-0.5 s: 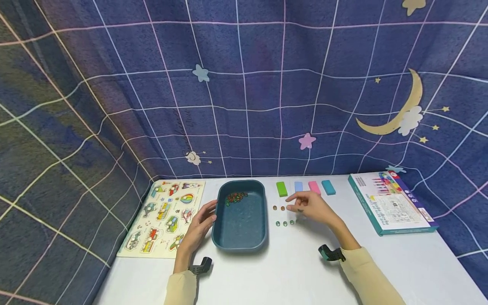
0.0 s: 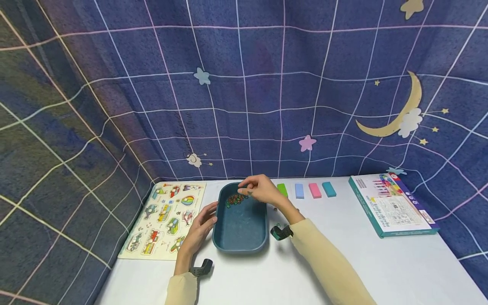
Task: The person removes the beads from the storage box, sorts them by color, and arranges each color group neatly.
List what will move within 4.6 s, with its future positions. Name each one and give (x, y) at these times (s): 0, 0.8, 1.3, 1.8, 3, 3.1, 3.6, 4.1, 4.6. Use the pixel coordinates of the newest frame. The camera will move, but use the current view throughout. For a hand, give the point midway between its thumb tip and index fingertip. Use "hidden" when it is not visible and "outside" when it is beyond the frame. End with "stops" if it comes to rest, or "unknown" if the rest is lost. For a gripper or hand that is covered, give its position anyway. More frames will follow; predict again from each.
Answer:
green glass bead: hidden (228, 208) (244, 190) (310, 216) hidden hidden (312, 224) stops
green glass bead: hidden hidden hidden hidden hidden hidden hidden (229, 206) (247, 189)
right hand: (235, 189) (223, 208) (240, 190) (305, 214) (262, 192) (250, 189) (222, 196) (224, 205) (243, 190)

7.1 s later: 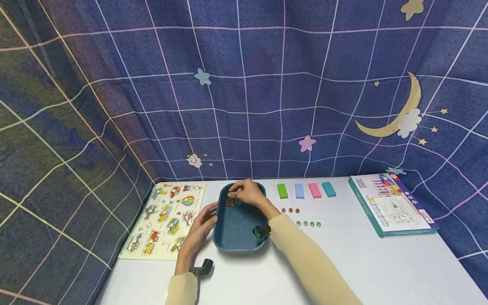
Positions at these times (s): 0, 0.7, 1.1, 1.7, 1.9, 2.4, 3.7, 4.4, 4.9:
green glass bead: hidden (229, 201) (266, 192) (325, 220) (325, 224) stops
red glass bead: hidden hidden hidden hidden hidden hidden (228, 203) (238, 191) (300, 205)
right hand: (225, 193) (226, 199) (261, 192) (319, 220) (320, 224) (318, 217) (224, 201) (234, 190) (295, 203)

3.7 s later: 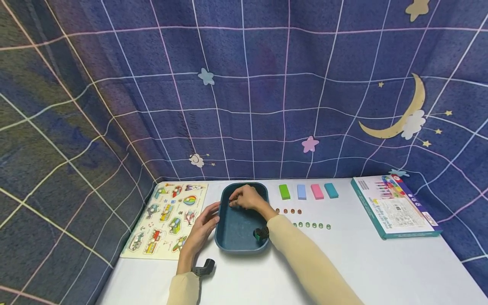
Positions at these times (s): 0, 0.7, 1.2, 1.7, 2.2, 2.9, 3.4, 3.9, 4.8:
red glass bead: (230, 203) (240, 191) (302, 206) (305, 211) stops
red glass bead: hidden hidden hidden hidden hidden hidden (230, 205) (263, 187) (309, 212)
right hand: (226, 201) (236, 191) (297, 204) (299, 211) (286, 193) (225, 197) (225, 203) (258, 188) (303, 212)

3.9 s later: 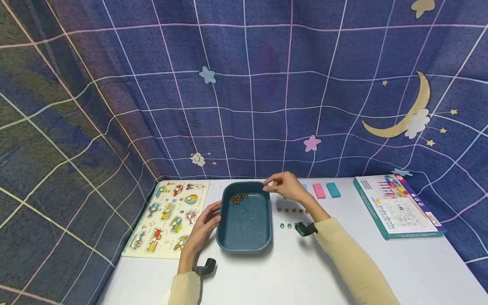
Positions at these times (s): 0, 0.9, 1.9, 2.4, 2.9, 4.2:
red glass bead: (265, 186) (311, 211) stops
red glass bead: hidden hidden hidden (231, 204) (230, 196) (318, 210)
right hand: (259, 187) (305, 211) (238, 187) (226, 202) (226, 194) (313, 211)

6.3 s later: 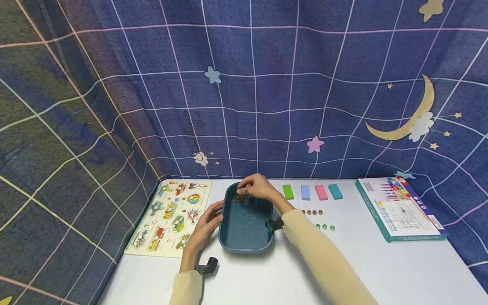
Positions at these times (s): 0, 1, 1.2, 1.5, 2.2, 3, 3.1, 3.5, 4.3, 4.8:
red glass bead: (238, 191) (327, 213) stops
green glass bead: hidden hidden hidden hidden hidden (237, 199) (239, 193) (292, 193) (339, 229) (339, 230)
right hand: (234, 190) (322, 211) (321, 213) (317, 202) (238, 185) (232, 197) (235, 192) (286, 195) (333, 230) (325, 215)

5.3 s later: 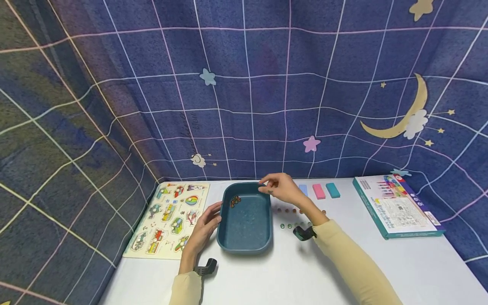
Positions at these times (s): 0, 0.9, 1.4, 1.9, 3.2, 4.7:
red glass bead: hidden (232, 207) (248, 186) (324, 203) (330, 212) (330, 212)
right hand: (256, 187) (227, 207) (244, 187) (318, 203) (265, 185) (237, 190)

